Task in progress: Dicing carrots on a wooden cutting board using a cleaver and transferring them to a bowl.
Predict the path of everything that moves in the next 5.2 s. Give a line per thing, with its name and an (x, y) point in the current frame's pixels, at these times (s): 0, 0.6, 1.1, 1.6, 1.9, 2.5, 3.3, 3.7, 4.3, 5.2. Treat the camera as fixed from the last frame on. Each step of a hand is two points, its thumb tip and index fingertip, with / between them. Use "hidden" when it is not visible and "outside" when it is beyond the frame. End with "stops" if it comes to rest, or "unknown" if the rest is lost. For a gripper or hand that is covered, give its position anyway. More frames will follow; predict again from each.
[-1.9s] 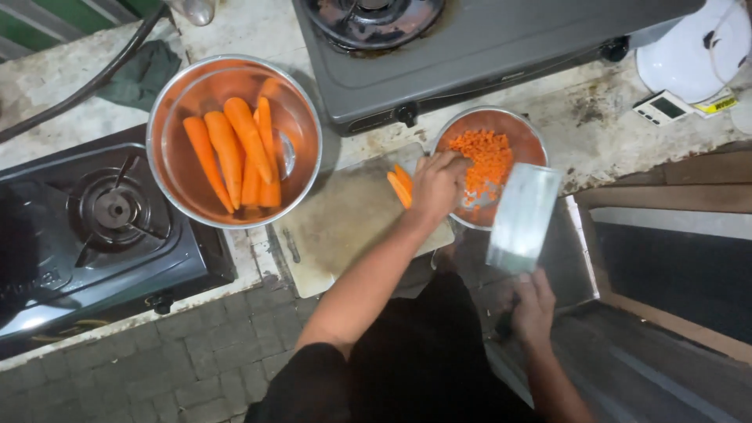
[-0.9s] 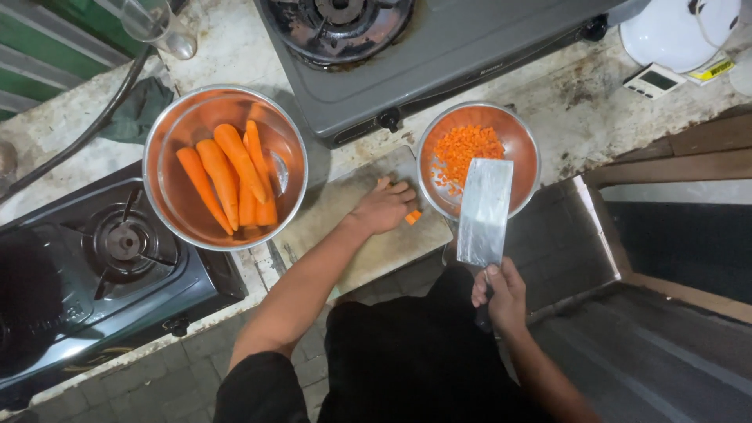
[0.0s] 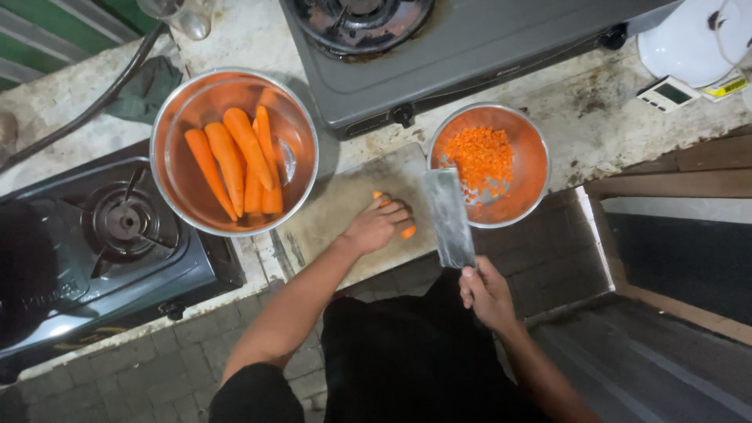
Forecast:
steel cleaver: (450, 221) (404, 231) (400, 234) (394, 227) (384, 229) (380, 226) (378, 217) (388, 228) (388, 226) (377, 219)
bunch of cut carrot strips: (395, 215) (376, 227) stops
left hand: (406, 228)/(411, 224) (380, 244)/(385, 235) stops
right hand: (470, 270)/(461, 272) (428, 266)/(428, 266) (423, 271)/(428, 272) (419, 266)/(426, 265) (410, 268)/(417, 261) (406, 264)/(417, 262) (401, 255)/(412, 248) (410, 264)/(424, 265) (407, 263)/(422, 266) (398, 257)/(414, 248)

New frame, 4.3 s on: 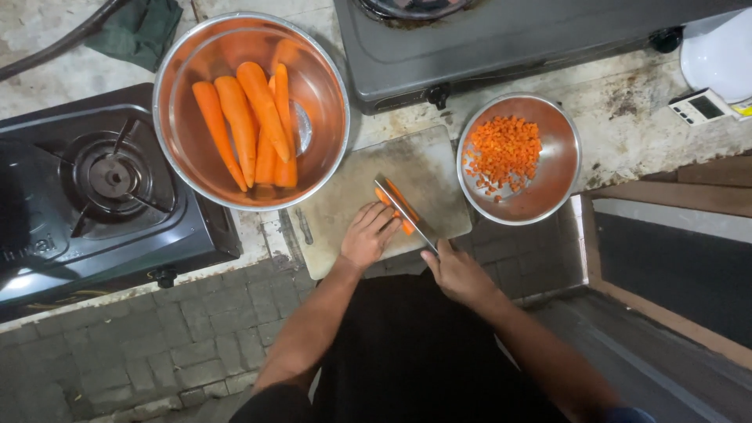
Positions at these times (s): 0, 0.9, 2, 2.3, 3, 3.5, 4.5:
steel cleaver: (408, 213) (397, 204) (388, 200) (419, 190) (438, 208) (417, 212) (435, 209)
bunch of cut carrot strips: (397, 208) (398, 212) (399, 204) (395, 207) (393, 215) (387, 219) (372, 229)
right hand: (425, 254)/(438, 257) (416, 246)/(431, 238) (404, 241)/(422, 236) (430, 231)/(441, 228) (448, 248)/(456, 258) (428, 256)/(440, 256) (450, 252)/(457, 259)

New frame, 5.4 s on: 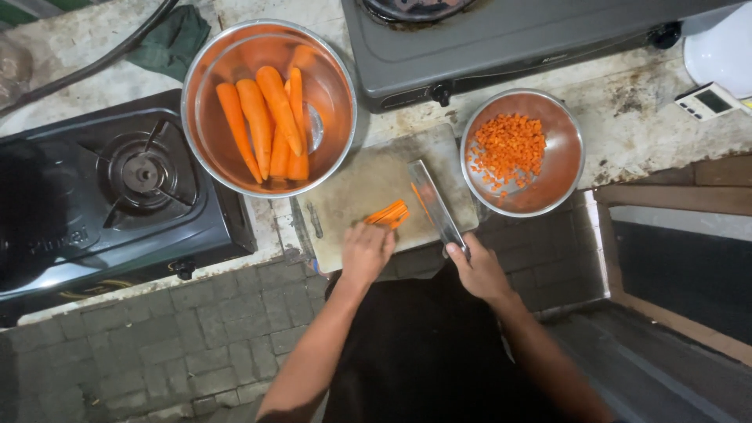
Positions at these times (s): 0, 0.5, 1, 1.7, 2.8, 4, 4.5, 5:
steel cleaver: (437, 206) (442, 208) (441, 215) (439, 220) (427, 211) (414, 191) (407, 183) (410, 192)
bunch of cut carrot strips: (384, 217) (390, 215) (390, 207) (405, 205) (408, 211) stops
left hand: (389, 232)/(386, 233) (402, 221)/(394, 222) (401, 210)/(389, 203) (416, 210)/(395, 193) (414, 219)/(416, 216) (415, 215)/(418, 216) (411, 219)/(415, 219) (410, 218)/(415, 217)
right hand: (452, 241)/(458, 253) (457, 245)/(465, 257) (456, 255)/(467, 268) (455, 257)/(460, 272) (442, 251)/(453, 256) (433, 232)/(442, 230) (429, 228)/(435, 220) (430, 233)/(435, 231)

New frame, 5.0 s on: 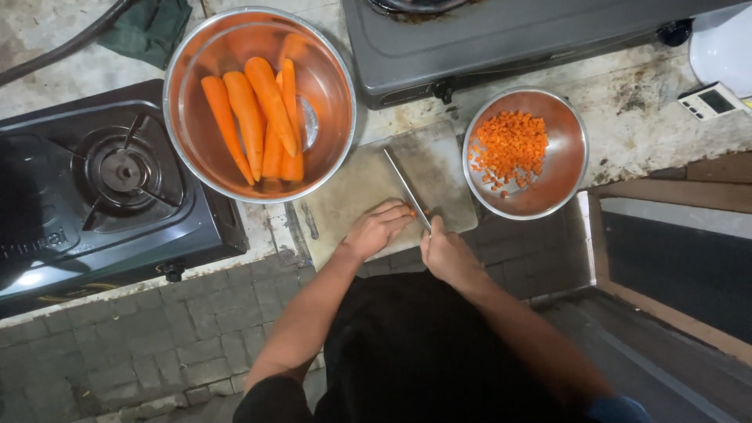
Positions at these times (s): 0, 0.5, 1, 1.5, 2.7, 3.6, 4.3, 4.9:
steel cleaver: (409, 192) (401, 187) (405, 191) (401, 183) (399, 185) (399, 185) (405, 197) (392, 180)
right hand: (429, 234)/(434, 231) (425, 234)/(432, 227) (429, 238)/(432, 234) (430, 223)/(435, 213) (430, 232)/(435, 225) (426, 228)/(430, 221) (432, 243)/(436, 238) (421, 224)/(428, 217)

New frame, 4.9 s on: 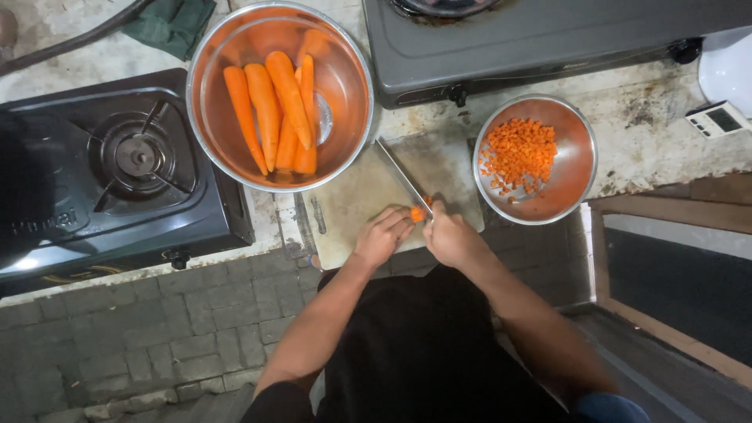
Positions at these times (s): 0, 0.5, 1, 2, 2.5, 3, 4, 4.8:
steel cleaver: (404, 177) (415, 196) (406, 181) (404, 182) (407, 195) (403, 187) stops
right hand: (431, 222)/(437, 216) (442, 242)/(446, 239) (430, 227)/(437, 221) (428, 229)/(434, 223) (430, 238)/(435, 237) (425, 237)/(431, 229) stops

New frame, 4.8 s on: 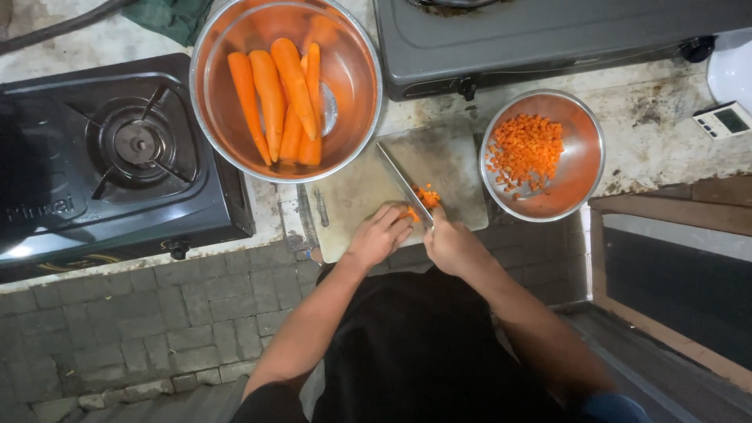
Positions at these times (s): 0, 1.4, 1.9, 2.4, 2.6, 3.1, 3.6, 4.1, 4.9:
steel cleaver: (404, 184) (402, 192) (400, 185) (399, 192) (394, 184) (405, 199) (393, 184) (400, 196) (397, 196)
right hand: (431, 232)/(435, 224) (428, 235)/(433, 231) (431, 236)/(436, 226) (425, 235)/(431, 230) (421, 230)/(426, 222) (435, 247)/(437, 241) (417, 228)/(424, 219) (426, 240)/(429, 234) (421, 241)/(424, 231)

